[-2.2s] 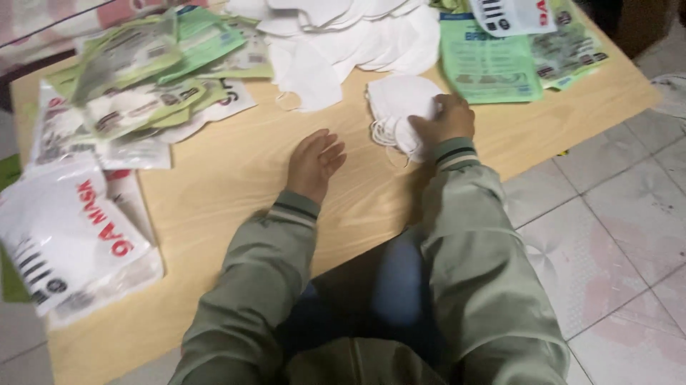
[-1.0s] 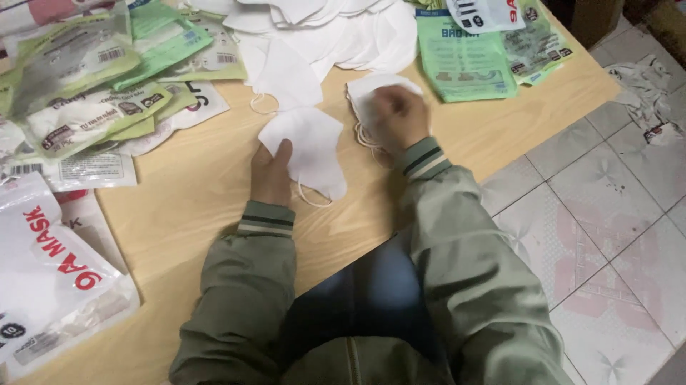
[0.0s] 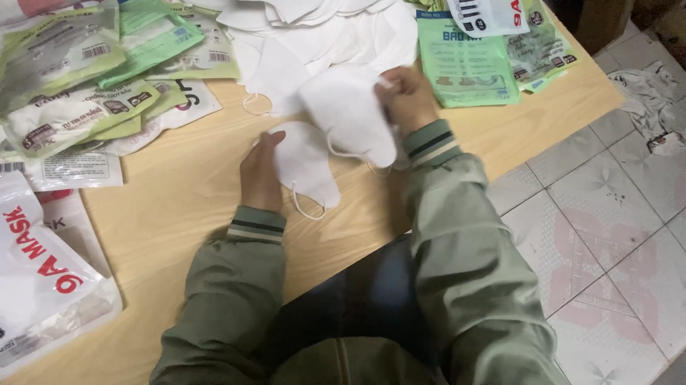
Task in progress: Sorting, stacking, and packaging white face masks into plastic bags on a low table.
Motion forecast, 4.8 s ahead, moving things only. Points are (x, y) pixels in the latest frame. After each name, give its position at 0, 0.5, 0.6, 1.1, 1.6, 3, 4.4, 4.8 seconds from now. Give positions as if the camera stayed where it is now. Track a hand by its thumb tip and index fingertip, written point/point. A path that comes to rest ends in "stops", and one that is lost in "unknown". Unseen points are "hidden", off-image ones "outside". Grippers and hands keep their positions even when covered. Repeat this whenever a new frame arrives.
stack of white face masks: (305, 167) (305, 170) (306, 171) (307, 170) (305, 165) (306, 168) (308, 169) (308, 186)
white folded face mask: (348, 112) (305, 170) (306, 171) (307, 170) hidden hidden hidden hidden
white folded face mask: hidden (361, 102) (371, 110) (356, 107) (305, 162) hidden hidden hidden
white folded face mask: hidden hidden hidden hidden hidden hidden (379, 108) (322, 127)
left hand: (264, 132)/(284, 132) (274, 146)/(255, 125) (276, 147)/(262, 122) (275, 140)/(285, 137) (275, 148)/(261, 128) (276, 151)/(253, 121) (280, 152)/(282, 136) (252, 128)/(276, 134)
right hand: (375, 87)/(379, 82) (376, 90)/(374, 89) (386, 99)/(400, 82) (374, 90)/(384, 82) (321, 123)/(323, 112) (384, 95)/(399, 77) (408, 83)/(411, 74) (349, 99)/(349, 95)

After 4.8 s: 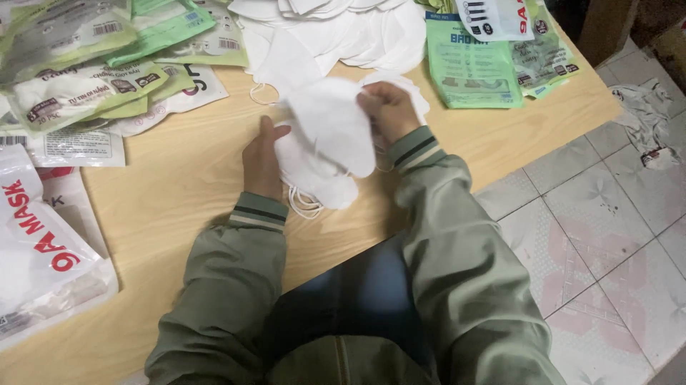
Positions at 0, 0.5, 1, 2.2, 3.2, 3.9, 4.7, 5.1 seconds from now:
stack of white face masks: (317, 180) (315, 165) (317, 164) (313, 158) (321, 165) stops
white folded face mask: (332, 123) (315, 163) (317, 162) hidden hidden hidden hidden hidden
left hand: (266, 118)/(288, 127) (288, 138)/(272, 115) (287, 137)/(290, 127) (263, 117)/(282, 122) (291, 140)/(294, 127) (288, 128)/(284, 122) (289, 138)/(291, 126) (289, 138)/(292, 127)
right hand: (361, 97)/(361, 93) (400, 102)/(417, 85) (419, 76)/(423, 75) (324, 121)/(324, 115) (411, 106)/(422, 98) (327, 127)/(329, 108) (401, 100)/(413, 87) (409, 91)/(413, 85)

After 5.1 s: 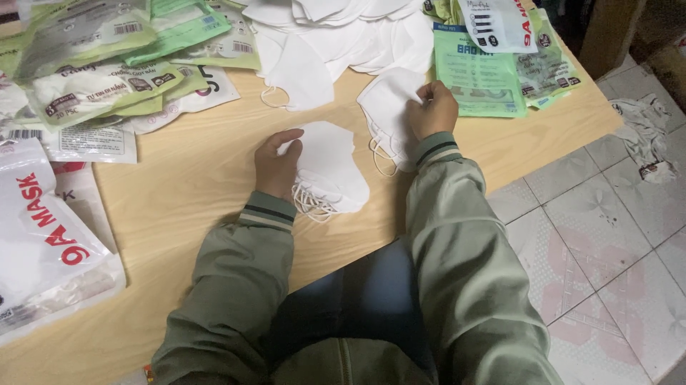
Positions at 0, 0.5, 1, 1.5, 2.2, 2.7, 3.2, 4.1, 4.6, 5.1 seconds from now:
stack of white face masks: (328, 167) (327, 172) (328, 161) (329, 161) (329, 163) (330, 163) (330, 164) (320, 150) (318, 143) (270, 169)
white folded face mask: (391, 107) (350, 114) (328, 156) (329, 157) hidden hidden hidden hidden hidden hidden
single white face mask: hidden hidden hidden hidden hidden hidden (375, 121) (380, 105) (382, 96) (403, 119)
left hand: (299, 143)/(302, 132) (284, 121)/(300, 131) (298, 141)/(286, 120) (297, 137)/(296, 127) (300, 142)/(272, 113) (300, 140)/(276, 111) (301, 140)/(278, 115) (294, 134)/(261, 117) (280, 129)/(256, 121) (294, 128)/(289, 105)
right hand: (416, 101)/(420, 96) (368, 104)/(378, 93) (398, 118)/(419, 101) (405, 97)/(413, 91) (403, 109)/(422, 91) (406, 115)/(425, 97) (424, 97)/(435, 83) (355, 173)/(349, 119) (412, 109)/(417, 87) (290, 138)/(275, 133)

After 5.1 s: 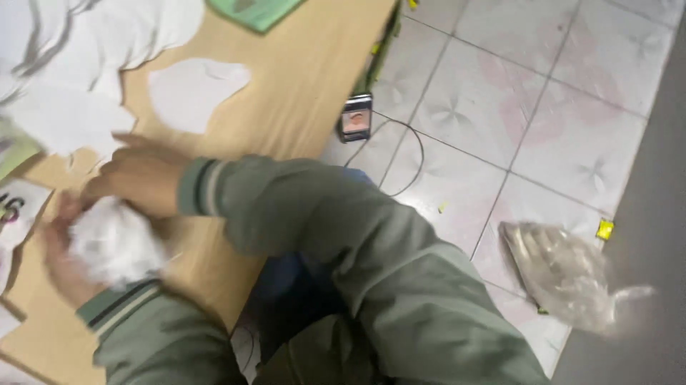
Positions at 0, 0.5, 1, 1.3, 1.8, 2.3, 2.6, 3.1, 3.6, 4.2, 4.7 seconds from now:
stack of white face masks: (116, 244) (86, 180) (82, 219) (80, 209) (74, 210) (88, 199) (108, 185) (166, 187) (132, 193) (131, 192) (125, 195)
left hand: (104, 191)/(89, 168) (38, 226)/(60, 175) (35, 225)/(54, 167) (27, 236)/(44, 175) (20, 241)/(34, 185) (88, 218)/(79, 208) (107, 211)/(98, 197) (198, 212)/(147, 175) (113, 195)/(124, 176) (108, 189)/(128, 175) (107, 190)/(129, 176)
right hand: (109, 203)/(89, 209) (135, 205)/(118, 189) (148, 212)/(129, 205) (110, 229)/(116, 197) (110, 231)/(108, 188) (126, 223)/(122, 190) (150, 193)/(132, 168) (204, 205)/(192, 187) (159, 156)/(150, 153) (175, 170)/(141, 146) (172, 197)/(153, 176)

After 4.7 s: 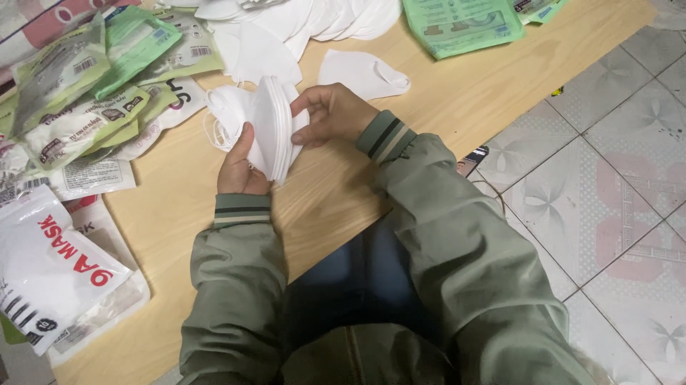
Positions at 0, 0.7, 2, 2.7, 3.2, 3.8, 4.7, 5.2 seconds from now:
right hand: (296, 143)/(288, 119) (288, 130)/(279, 94) (293, 117)/(283, 76) (296, 111)/(282, 99) (287, 114)/(282, 101) (291, 107)/(281, 99) (293, 115)/(283, 78) (291, 108)/(281, 95)

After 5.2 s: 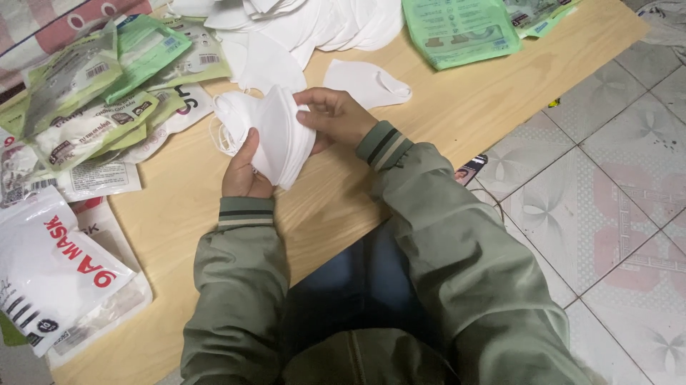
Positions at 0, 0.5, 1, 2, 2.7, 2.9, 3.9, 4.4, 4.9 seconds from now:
stack of white face masks: (268, 133) (267, 133) (262, 125) (194, 120) (323, 66) (359, 49) (350, 71) (342, 79) (296, 110)
green Bao An plastic bag: (461, 31) (461, 31) (461, 31) (376, 75) (310, 144) (310, 134) (278, 142) (258, 152) (240, 162)
left hand: (254, 123)/(269, 117) (255, 121)/(270, 114) (275, 123)/(254, 104) (188, 126)/(194, 110) (330, 159)/(298, 119) (321, 171)/(303, 135) (237, 165)/(240, 172) (330, 134)/(310, 137) (279, 147)/(278, 140)
right hand: (295, 115)/(286, 102) (291, 114)/(282, 100) (299, 126)/(292, 98) (299, 90)/(295, 119) (344, 72)/(351, 57) (371, 61)/(381, 48) (367, 77)/(368, 62) (360, 83)/(364, 68) (311, 110)/(317, 96)

